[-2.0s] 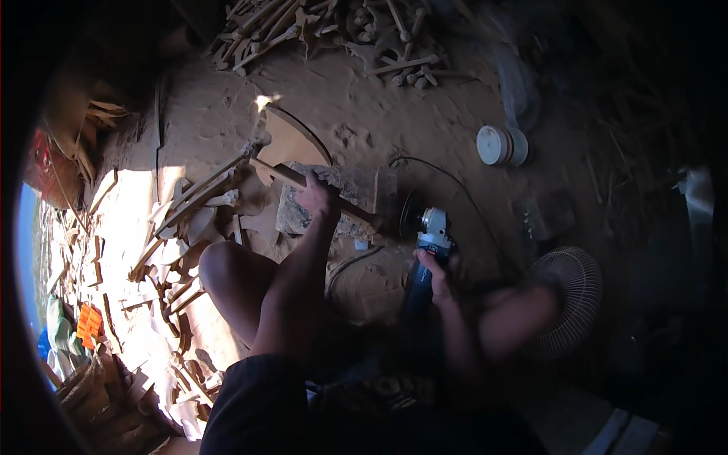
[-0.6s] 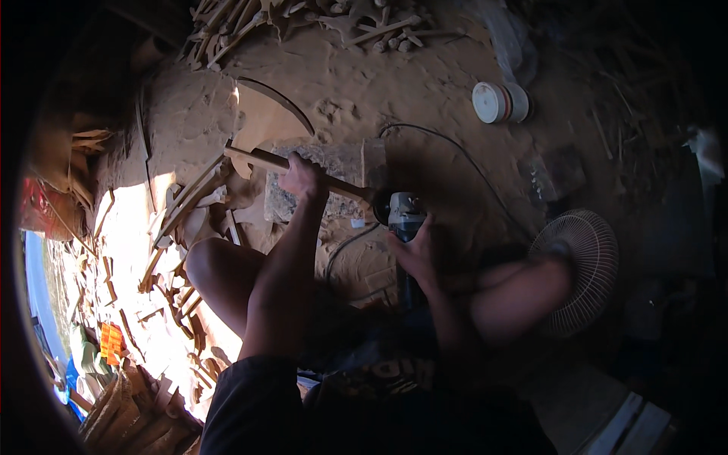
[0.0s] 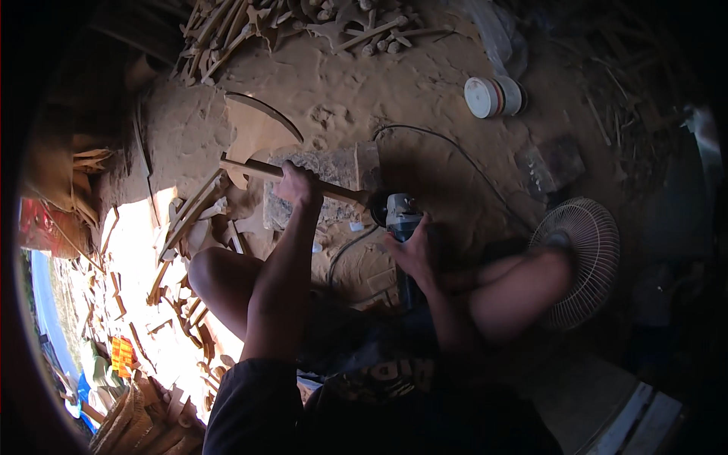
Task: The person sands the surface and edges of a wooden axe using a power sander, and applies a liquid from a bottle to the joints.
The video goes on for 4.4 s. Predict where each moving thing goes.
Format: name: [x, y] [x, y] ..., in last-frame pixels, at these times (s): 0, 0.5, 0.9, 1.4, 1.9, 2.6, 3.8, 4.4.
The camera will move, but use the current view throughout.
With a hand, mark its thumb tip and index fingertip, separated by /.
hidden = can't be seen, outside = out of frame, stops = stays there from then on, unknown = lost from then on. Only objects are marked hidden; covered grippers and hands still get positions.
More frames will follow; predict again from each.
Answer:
wooden axe: [280, 173] [280, 166] [294, 151] [302, 150] [293, 152] [283, 158] [279, 153] [242, 175]
left hand: [287, 162]/[295, 170] [291, 156]/[294, 165] [311, 146]/[311, 155] [318, 145]/[319, 153] [312, 145]/[313, 152] [294, 153]/[298, 159] [291, 126]/[286, 145] [229, 130]/[240, 138]

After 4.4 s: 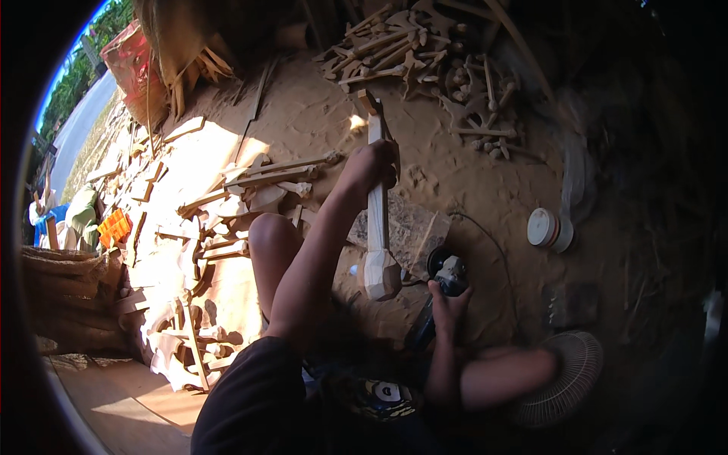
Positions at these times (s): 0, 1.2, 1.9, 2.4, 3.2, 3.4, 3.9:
wooden axe: [377, 176] [420, 161] [407, 147] [387, 151] [385, 316] [399, 290] [401, 247]
power sander (angle grinder): [441, 293] [445, 290] [450, 301] [451, 300] [487, 317] [490, 316] [465, 258]
left hand: [390, 142]/[392, 153] [416, 170]/[414, 151] [385, 134]/[414, 168] [383, 142]/[390, 165] [356, 337]/[352, 333] [369, 320]/[366, 318] [351, 265]/[347, 267]
right hand: [433, 282]/[467, 281] [440, 282]/[461, 279] [463, 282]/[462, 282] [468, 285]/[462, 279] [499, 313]/[499, 286] [503, 318]/[503, 285] [450, 258]/[481, 230]

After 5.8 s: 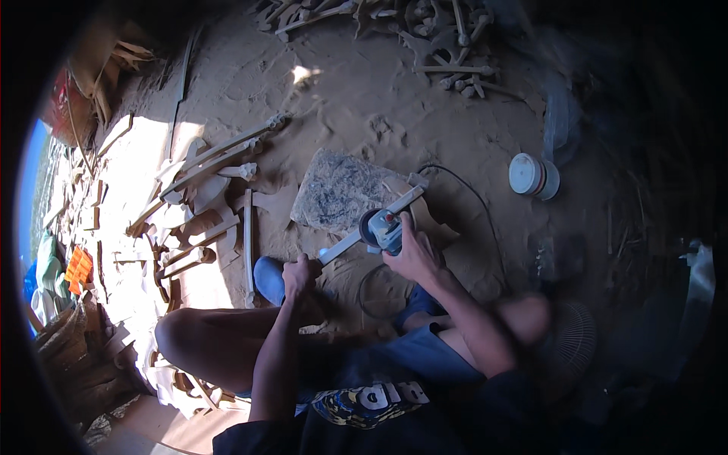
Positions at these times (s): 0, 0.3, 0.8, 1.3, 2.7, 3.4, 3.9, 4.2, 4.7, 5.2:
wooden axe: [359, 234] [378, 220] [372, 220] [385, 214] [376, 224] [371, 231] [356, 236] [375, 227] [364, 228] [370, 224]
power sander (angle grinder): [395, 241] [440, 212] [434, 204] [487, 209] [358, 272] [409, 232] [390, 244] [432, 217] [409, 231] [457, 206]
left hand: [306, 255]/[315, 269] [304, 255]/[312, 268] [300, 255]/[307, 268] [325, 267]/[319, 243] [326, 265]/[321, 273] [325, 266]/[317, 268] [318, 273]/[312, 274] [323, 268]/[315, 273] [311, 265]/[313, 272] [315, 282]/[309, 280]
right hand: [391, 249]/[409, 209] [426, 209]/[454, 184] [422, 205]/[448, 180] [473, 198]/[507, 184] [354, 283]/[363, 238] [400, 241]/[421, 202] [387, 252]/[404, 211] [425, 220]/[448, 192] [404, 240]/[425, 205] [446, 205]/[475, 185]

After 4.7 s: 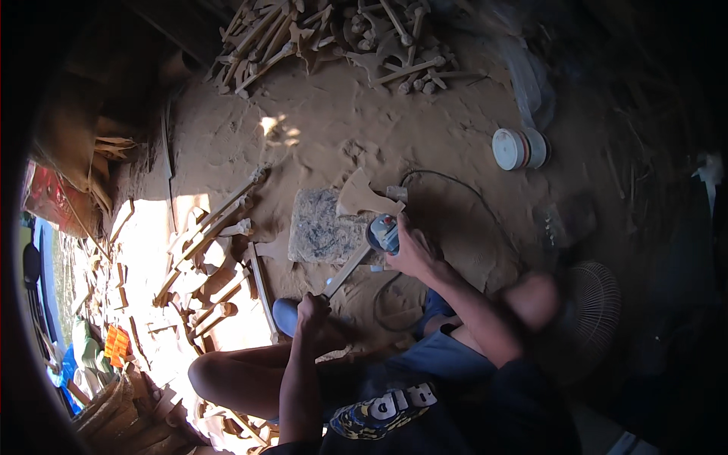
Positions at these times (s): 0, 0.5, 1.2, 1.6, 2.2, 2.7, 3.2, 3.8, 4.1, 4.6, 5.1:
wooden axe: [363, 250] [366, 245] [360, 223] [352, 244] [348, 266] [349, 266] [352, 265] [353, 265] [352, 265] [348, 268] [306, 249]
power sander (angle grinder): [395, 243] [435, 205] [506, 204] [498, 202] [397, 249] [379, 257] [379, 259] [363, 232] [375, 254] [400, 251] [434, 232]
left hand: [322, 296]/[326, 303] [328, 311]/[323, 311] [372, 270]/[370, 279] [366, 278]/[365, 289] [375, 293]/[376, 307] [375, 293]/[377, 308] [378, 293]/[379, 305] [378, 295]/[380, 306] [378, 295]/[380, 308] [328, 289]/[329, 279] [275, 219]/[277, 214]
right hand: [392, 253]/[404, 214] [423, 208]/[447, 179] [488, 200]/[521, 174] [480, 196]/[512, 172] [383, 255]/[390, 206] [370, 263]/[365, 220] [367, 262]/[363, 219] [347, 239]/[352, 194] [361, 259]/[361, 215] [392, 263]/[393, 218] [420, 242]/[433, 190]

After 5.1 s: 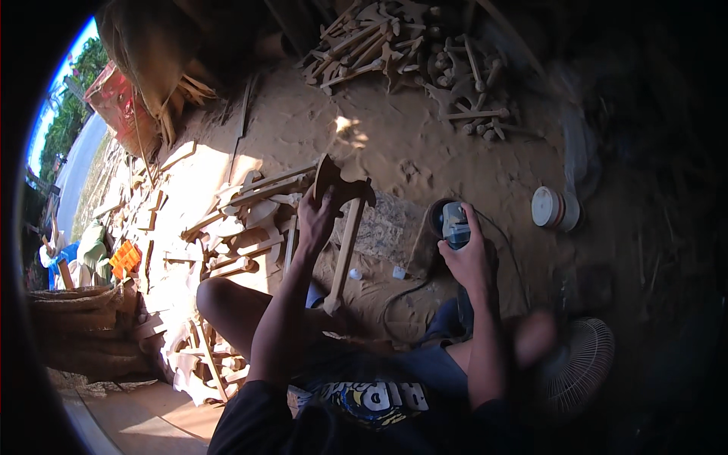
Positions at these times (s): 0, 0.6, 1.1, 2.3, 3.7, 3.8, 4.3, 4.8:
wooden axe: [349, 222] [338, 238] [336, 235] [350, 223] [346, 212] stops
power sander (angle grinder): [457, 239] [413, 248] [401, 247] [410, 247] [379, 240] [379, 241] [392, 256] [383, 247]
left hand: [333, 187]/[336, 187] [368, 227]/[363, 218] [363, 227]/[356, 219] [368, 198]/[356, 194] [351, 216]/[349, 213] stops
right hand: [444, 244]/[465, 204] [403, 247]/[416, 212] [391, 245]/[401, 210] [401, 250]/[409, 213] [371, 251]/[376, 214] [370, 252]/[374, 214] [386, 264]/[390, 227] [375, 256]/[377, 219]

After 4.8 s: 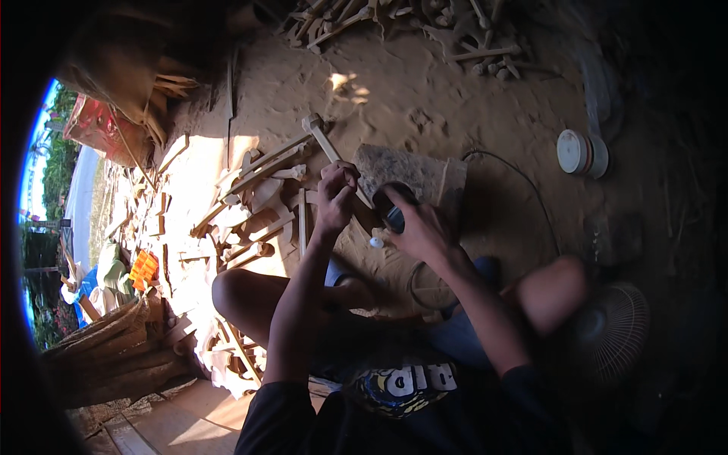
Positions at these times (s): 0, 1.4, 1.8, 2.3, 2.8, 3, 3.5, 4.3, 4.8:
wooden axe: [350, 185] [377, 186] [376, 184] [382, 185] [386, 192] [384, 192] [371, 213] [361, 210] [361, 208]
power sander (angle grinder): [400, 218] [399, 221] [392, 220] [418, 213] [472, 199] [480, 197] [425, 230] [398, 224] [412, 259]
left hand: [353, 188]/[350, 188] [361, 184]/[374, 173] [364, 184]/[372, 172] [363, 188]/[375, 175] [365, 183]/[372, 175] [339, 150]/[348, 169] [316, 144]/[322, 167] [322, 149]/[328, 174] [323, 146]/[327, 169]
right hand: [392, 231]/[389, 187] [390, 232]/[392, 186] [385, 235]/[388, 189] [408, 221]/[418, 180] [462, 198]/[479, 164] [472, 198]/[489, 163] [418, 238]/[415, 195] [390, 235]/[380, 195] [414, 272]/[401, 234]

